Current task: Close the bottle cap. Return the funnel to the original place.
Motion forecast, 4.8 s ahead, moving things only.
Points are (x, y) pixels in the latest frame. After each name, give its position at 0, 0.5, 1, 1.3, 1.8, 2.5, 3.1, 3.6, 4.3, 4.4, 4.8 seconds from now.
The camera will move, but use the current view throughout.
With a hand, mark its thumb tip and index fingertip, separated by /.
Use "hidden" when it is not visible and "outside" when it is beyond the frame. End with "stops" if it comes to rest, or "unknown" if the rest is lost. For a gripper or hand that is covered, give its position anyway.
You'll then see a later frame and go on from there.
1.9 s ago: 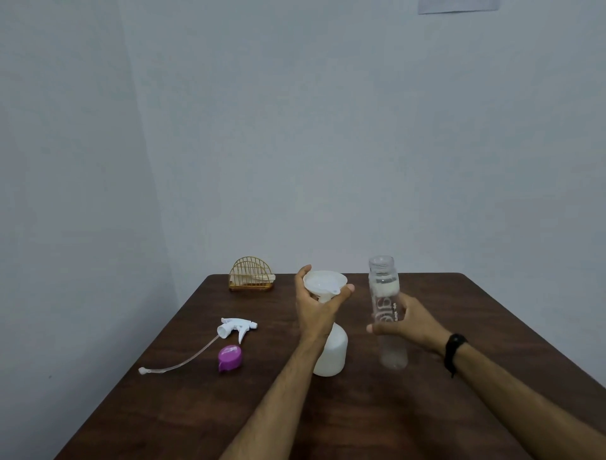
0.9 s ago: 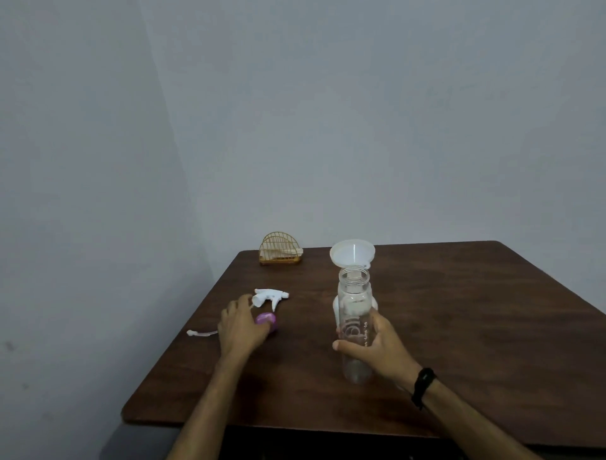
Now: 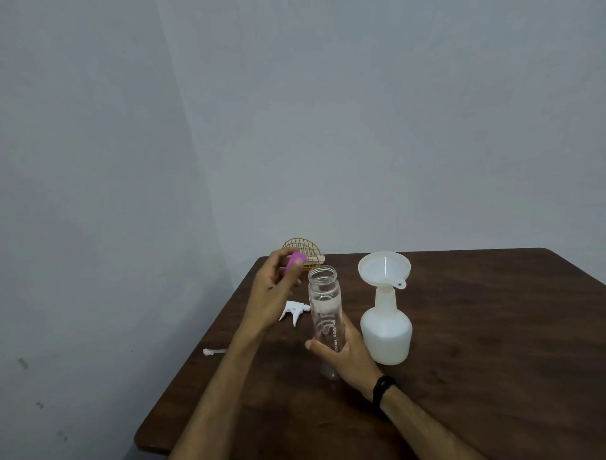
clear plastic water bottle: (327, 321) (329, 322) (332, 322) (332, 322) (328, 324) (332, 321) (333, 323) (334, 323) (336, 329) (336, 328) (344, 319)
purple bottle cap: (296, 261) (325, 274) (330, 272) (331, 273) (323, 277) (328, 276) (330, 278) (326, 276) (329, 279) (329, 279) (329, 266)
white plastic funnel: (384, 269) (384, 269) (384, 269) (384, 269) (384, 269) (384, 269) (384, 269) (384, 269) (385, 268) (383, 267) (403, 230)
left hand: (300, 258)/(302, 252) (342, 285)/(330, 259) (314, 271)/(307, 255) (327, 268)/(315, 256) (307, 268)/(310, 267) (318, 274)/(323, 267) (322, 270)/(335, 274) (343, 284)/(328, 270) (346, 294)/(324, 274) (347, 295)/(323, 275) (356, 291)/(334, 274)
right hand: (304, 342)/(321, 306) (305, 342)/(323, 307) (308, 342)/(324, 310) (308, 343)/(323, 306) (308, 346)/(322, 308) (308, 346)/(323, 308) (310, 346)/(324, 310) (320, 355)/(338, 323) (374, 290)/(410, 261) (370, 287)/(404, 256) (389, 251)/(417, 228)

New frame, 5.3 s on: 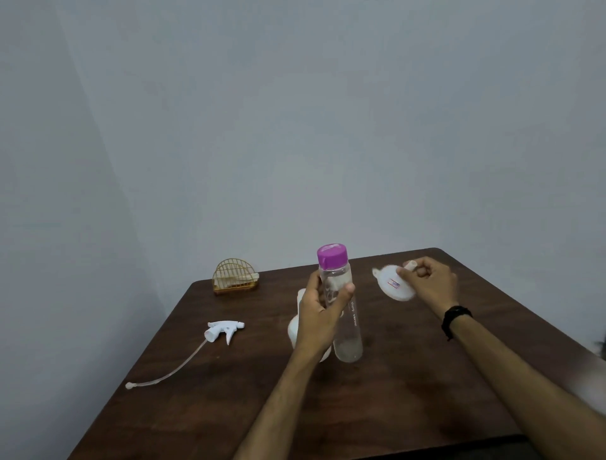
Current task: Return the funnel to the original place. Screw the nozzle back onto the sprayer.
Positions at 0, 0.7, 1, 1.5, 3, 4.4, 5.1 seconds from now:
clear plastic water bottle: (342, 306) (381, 294) (388, 250) (391, 237) stops
purple bottle cap: (332, 256) (386, 250) (387, 217) (391, 211) stops
white plastic funnel: (396, 281) (434, 297) (432, 275) (419, 258) (421, 253) stops
white spray nozzle with tube: (223, 330) (223, 330) (223, 330) (223, 330) (223, 330) (243, 243) (243, 155)
left hand: (351, 286)/(336, 270) (392, 296)/(370, 276) (399, 251)/(375, 237) (401, 263)/(386, 254) (364, 367)/(358, 343) (242, 251)/(241, 253) (259, 165)/(264, 165)
right hand: (400, 270)/(405, 270) (439, 285)/(439, 291) (439, 268)/(438, 268) (422, 248)/(424, 251) (356, 312)/(356, 301) (311, 316)/(316, 296) (305, 251)/(305, 240)

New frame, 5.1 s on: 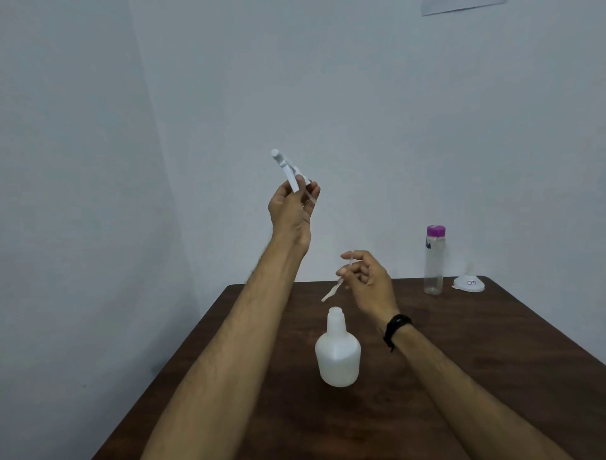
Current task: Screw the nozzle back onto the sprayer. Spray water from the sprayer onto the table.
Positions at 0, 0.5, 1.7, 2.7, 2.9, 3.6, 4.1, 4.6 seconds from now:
white spray nozzle with tube: (289, 169) (277, 177) (334, 300) (331, 298) (329, 298) (330, 299) (328, 296) (326, 295)
left hand: (304, 180)/(308, 180) (292, 188)/(297, 187) (346, 310)/(339, 300) (343, 313)/(341, 303) (334, 312)/(333, 300) (343, 310)/(333, 297) (342, 310)/(336, 303) (357, 335)/(336, 315)
right hand: (342, 269)/(343, 258) (343, 276)/(335, 265) (329, 331)/(329, 313) (331, 329)/(331, 313) (329, 328)/(329, 317) (325, 335)/(332, 316) (324, 337)/(332, 320) (345, 322)/(343, 307)

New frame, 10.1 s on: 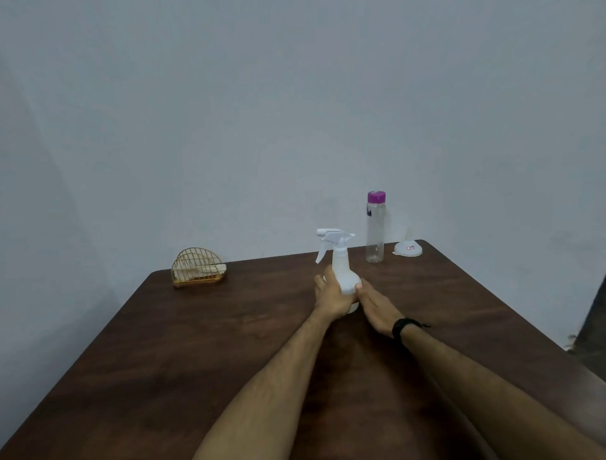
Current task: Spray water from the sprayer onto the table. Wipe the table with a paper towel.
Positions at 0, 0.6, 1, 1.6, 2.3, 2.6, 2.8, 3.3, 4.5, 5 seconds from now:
white spray nozzle with tube: (334, 238) (328, 213) stops
white spray bottle body: (346, 282) (337, 249) stops
white paper towel: hidden hidden hidden hidden hidden (206, 268) (202, 267) (207, 254) (265, 310) (283, 319)
left hand: (361, 292)/(335, 267) (350, 257)/(326, 238) (320, 282)/(292, 258) (217, 307)/(198, 296) (212, 309)/(194, 296) (212, 308)/(194, 296) (213, 308)/(194, 296) (212, 307)/(194, 296) (263, 310)/(267, 309) (277, 320)/(282, 310)
right hand: (357, 286)/(348, 293) (339, 300)/(350, 278) (338, 301)/(349, 279) (275, 305)/(281, 281) (222, 264)/(210, 262) (218, 259)/(218, 263) (217, 254)/(216, 256) (218, 238)/(217, 237) (265, 277)/(275, 274) (280, 325)/(275, 300)

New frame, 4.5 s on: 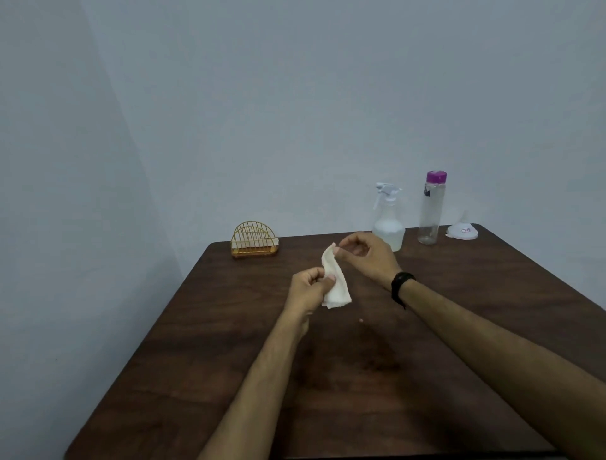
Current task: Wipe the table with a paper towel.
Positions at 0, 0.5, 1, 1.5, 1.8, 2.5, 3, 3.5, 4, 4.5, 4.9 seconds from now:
white paper towel: (334, 279) (353, 288) (374, 299) (365, 323) (359, 322) (366, 305) (345, 314) (318, 300) (355, 313) (342, 360) (366, 288)
left hand: (333, 280)/(337, 278) (347, 289)/(351, 280) (309, 312)/(294, 295) (309, 312)/(292, 295) (309, 312)/(293, 295) (309, 312)/(293, 295) (308, 312)/(293, 295) (297, 312)/(291, 294) stops
right hand: (335, 249)/(342, 247) (352, 293)/(345, 270) (379, 297)/(377, 298) (356, 329)/(354, 330) (365, 318)/(358, 312) (367, 302)/(366, 300) (345, 312)/(341, 311) (322, 300)/(318, 299) (361, 312)/(356, 312) (340, 359)/(340, 359) (368, 290)/(368, 291)

